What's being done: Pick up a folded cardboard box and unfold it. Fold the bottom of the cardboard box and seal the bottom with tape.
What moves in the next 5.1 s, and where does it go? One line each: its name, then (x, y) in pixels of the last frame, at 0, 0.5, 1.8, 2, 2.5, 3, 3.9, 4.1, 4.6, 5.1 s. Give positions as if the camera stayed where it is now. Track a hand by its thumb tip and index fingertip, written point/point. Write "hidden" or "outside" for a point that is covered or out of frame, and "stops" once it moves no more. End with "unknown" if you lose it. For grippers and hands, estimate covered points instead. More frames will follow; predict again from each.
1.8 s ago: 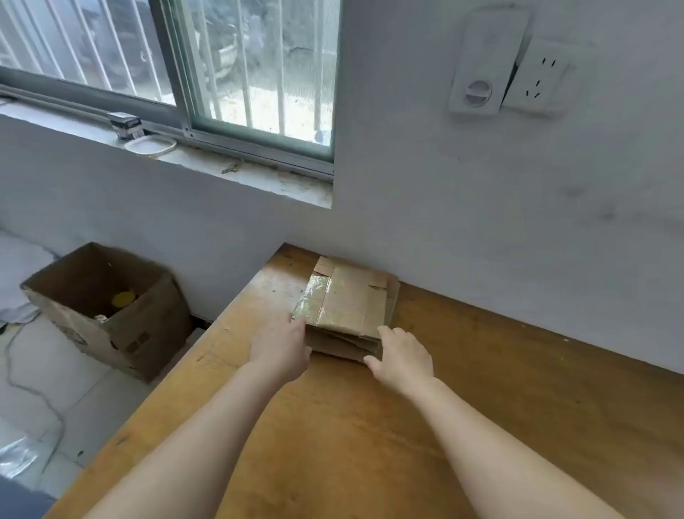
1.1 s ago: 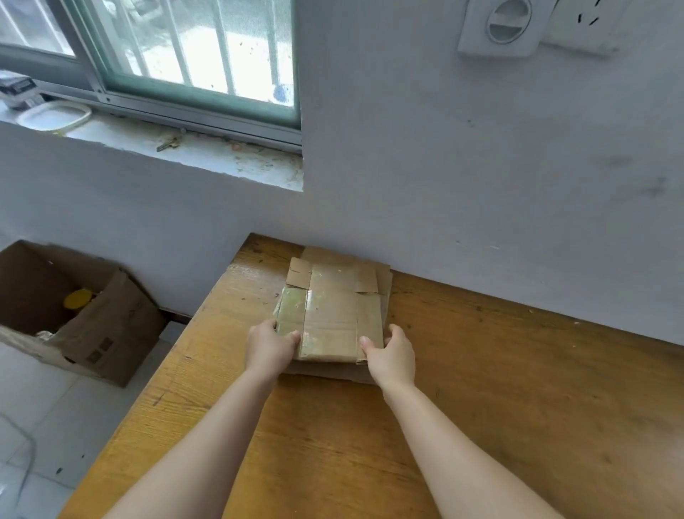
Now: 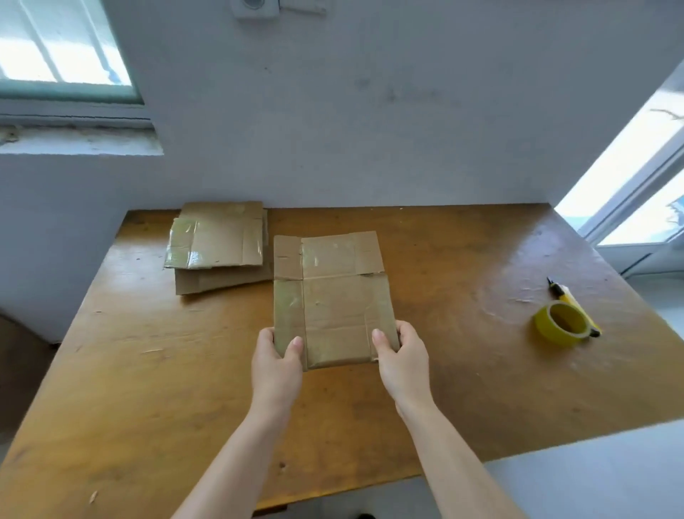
small cardboard box: (332, 300) (505, 356) (654, 268) (646, 274) (634, 308) (620, 313) (618, 320) (612, 323) (620, 328) (629, 334)
yellow tape roll: (562, 324) (562, 324) (634, 310) (628, 309) outside stops
left hand: (294, 334)/(292, 330) (451, 382)/(451, 378) (553, 333)/(553, 332) (532, 334)/(530, 328) (612, 279)/(567, 283) (578, 297)/(578, 299) (564, 280)/(572, 278) (564, 278)/(549, 265) (618, 338)/(583, 298) (606, 322)/(602, 311)
right hand: (377, 329)/(376, 323) (545, 391)/(545, 385) (665, 287)/(673, 286) (652, 288)/(656, 286) (640, 302)/(628, 295) (614, 297)/(597, 265) (619, 310)/(592, 287) (617, 309)/(587, 291) (608, 309)/(583, 307) (615, 324)/(599, 297)

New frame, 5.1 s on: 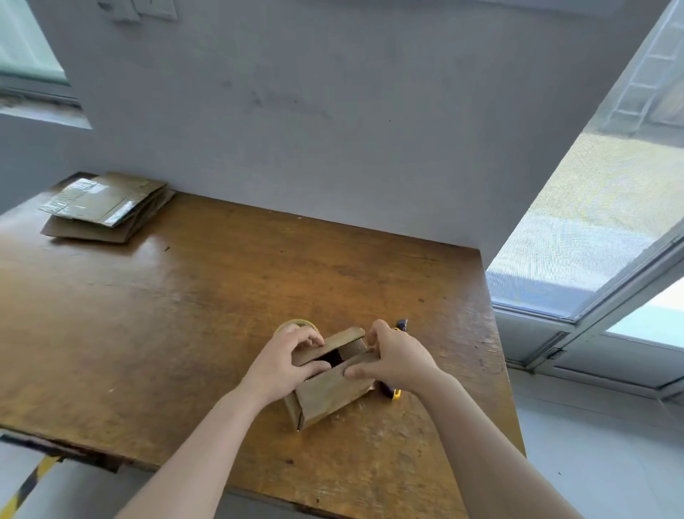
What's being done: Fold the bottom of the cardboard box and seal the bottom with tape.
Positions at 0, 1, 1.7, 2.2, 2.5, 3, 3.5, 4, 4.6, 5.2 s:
small cardboard box: (330, 380) (324, 378) (314, 373) (307, 379) (307, 379) (311, 397) (294, 403) stops
yellow tape roll: (297, 327) (297, 327) (284, 305) (287, 303) (282, 292) (268, 326) (245, 352) (242, 357) (249, 348) (238, 344)
left hand: (330, 362)/(326, 348) (318, 390)/(312, 350) (307, 388)/(298, 356) (296, 409)/(291, 372) (297, 399)/(293, 370) (286, 386)/(291, 384) (261, 376)/(280, 355) (275, 354)/(274, 371) (264, 342)/(259, 341) (261, 330)/(256, 312)
right hand: (344, 370)/(367, 340) (329, 392)/(325, 347) (307, 326)/(322, 339) (311, 334)/(318, 347) (316, 311)/(328, 316) (308, 340)/(298, 323) (291, 351)/(291, 337) (281, 348)/(284, 335) (280, 325)/(293, 342) (270, 327)/(269, 341)

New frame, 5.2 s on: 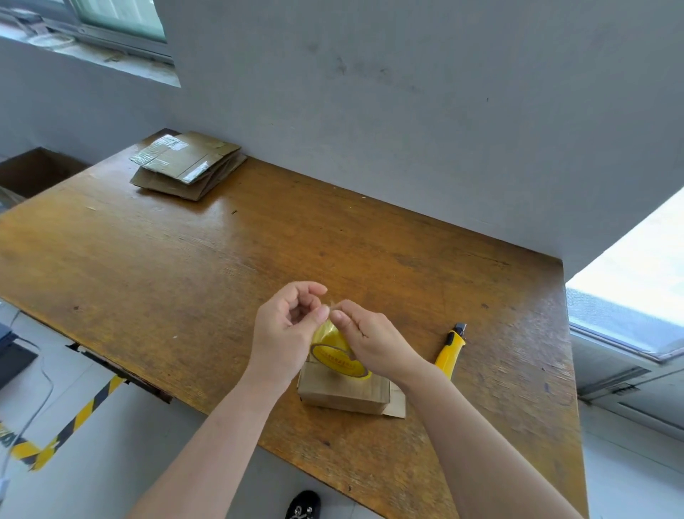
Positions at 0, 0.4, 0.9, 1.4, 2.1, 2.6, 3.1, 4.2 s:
small cardboard box: (346, 390) (346, 390) (346, 390) (346, 390) (346, 390) (346, 390) (346, 390) (365, 393)
yellow tape roll: (339, 348) (349, 343) (357, 366) (352, 366) (354, 366) (357, 363) (365, 362) (368, 360)
left hand: (322, 310)/(321, 291) (322, 336)/(314, 306) (320, 371)/(330, 343) (325, 348)/(318, 352) (317, 341)/(309, 356) (303, 353)/(299, 368) (322, 360)/(319, 373) (339, 343)/(348, 331)
right hand: (332, 310)/(327, 322) (342, 304)/(341, 312) (325, 331)/(327, 337) (319, 330)/(322, 337) (317, 327)/(325, 328) (328, 330)/(346, 341) (339, 331)/(351, 339) (340, 327)/(359, 343)

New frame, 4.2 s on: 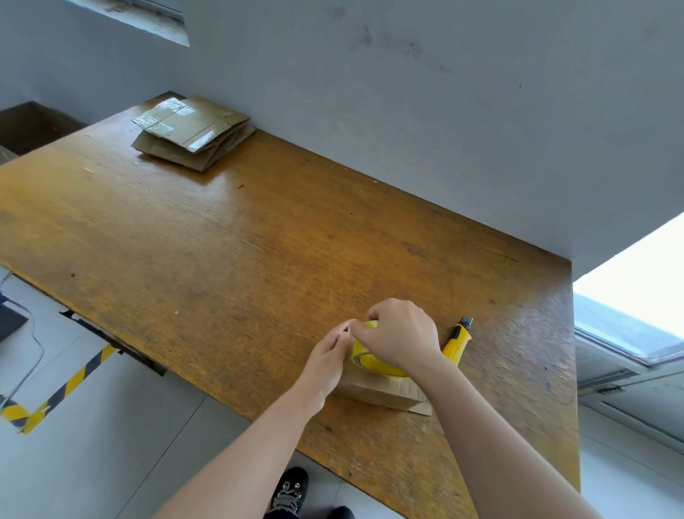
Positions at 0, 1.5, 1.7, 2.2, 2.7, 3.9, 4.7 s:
small cardboard box: (376, 385) (393, 370) (394, 369) (393, 368) (351, 341) (322, 310) (321, 302)
yellow tape roll: (378, 351) (450, 363) (464, 382) (458, 388) (399, 389) (349, 382) (352, 377)
left hand: (346, 330)/(356, 319) (349, 330)/(360, 327) (349, 329)/(355, 320) (352, 330)/(355, 318) (328, 306)/(316, 283) (327, 299)/(325, 270) (329, 329)/(320, 284)
right hand: (351, 315)/(370, 333) (428, 324)/(457, 353) (433, 343)/(458, 364) (423, 356)/(462, 376) (375, 337)/(404, 366) (333, 337)/(342, 351) (313, 379)/(336, 378)

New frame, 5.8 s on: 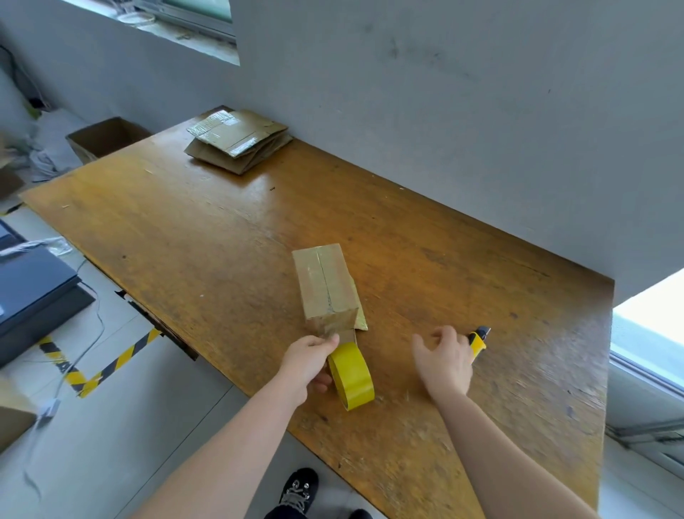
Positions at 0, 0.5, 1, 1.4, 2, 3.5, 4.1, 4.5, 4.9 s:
yellow tape roll: (352, 376) (351, 375) (351, 373) (351, 374) (346, 379) (326, 386) (360, 363) (353, 376) (354, 382)
yellow and black utility knife: (476, 346) (456, 363) (386, 338) (376, 335) (429, 322) (415, 324) stops
left hand: (337, 334)/(333, 346) (341, 343)/(339, 339) (341, 337)/(341, 338) (342, 338)/(339, 339) (344, 342)/(336, 341) (332, 344)/(335, 344) (362, 355)/(373, 339) (358, 398)/(389, 381) (367, 360)/(358, 348)
right hand: (416, 334)/(428, 334) (443, 359)/(468, 350) (366, 326)/(377, 335) (351, 320)/(387, 340) (353, 323)/(383, 335) (341, 321)/(332, 283) (358, 310)/(333, 274) (362, 311)/(335, 277) (364, 312)/(336, 276)

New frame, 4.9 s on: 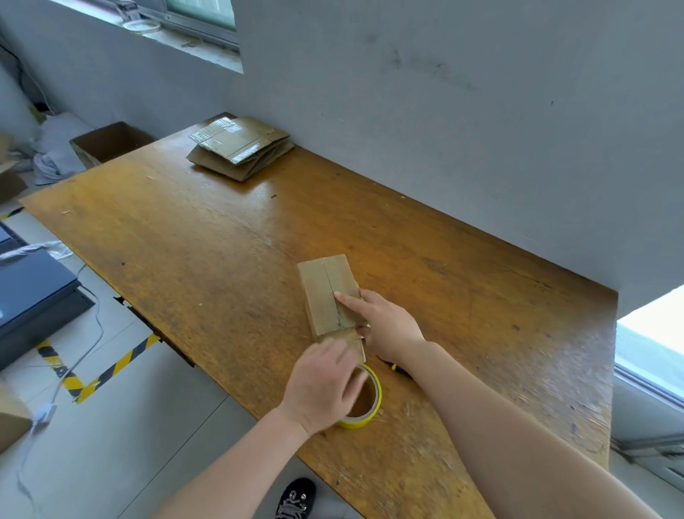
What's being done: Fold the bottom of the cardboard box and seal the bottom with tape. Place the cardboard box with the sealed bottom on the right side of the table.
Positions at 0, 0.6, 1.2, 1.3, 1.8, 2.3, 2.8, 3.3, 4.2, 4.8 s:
small cardboard box: (331, 302) (330, 302) (322, 294) (314, 286) (316, 292) (300, 285) (300, 286) (403, 267) (601, 281) (611, 274)
left hand: (366, 375)/(357, 361) (332, 330)/(319, 284) (342, 316)/(304, 275) (334, 298)/(292, 274) (293, 296)/(300, 294) (268, 276)/(281, 294) (300, 311)/(298, 277) (384, 277)/(396, 247) (580, 282)/(581, 259) (590, 277)/(582, 252)
right hand: (364, 324)/(337, 287) (340, 326)/(337, 289) (362, 322)/(350, 284) (357, 314)/(336, 289) (335, 284)/(354, 260) (290, 300)/(282, 296) (322, 293)/(325, 277) (421, 279)/(431, 266) (622, 289)/(625, 288) (623, 285)/(621, 282)

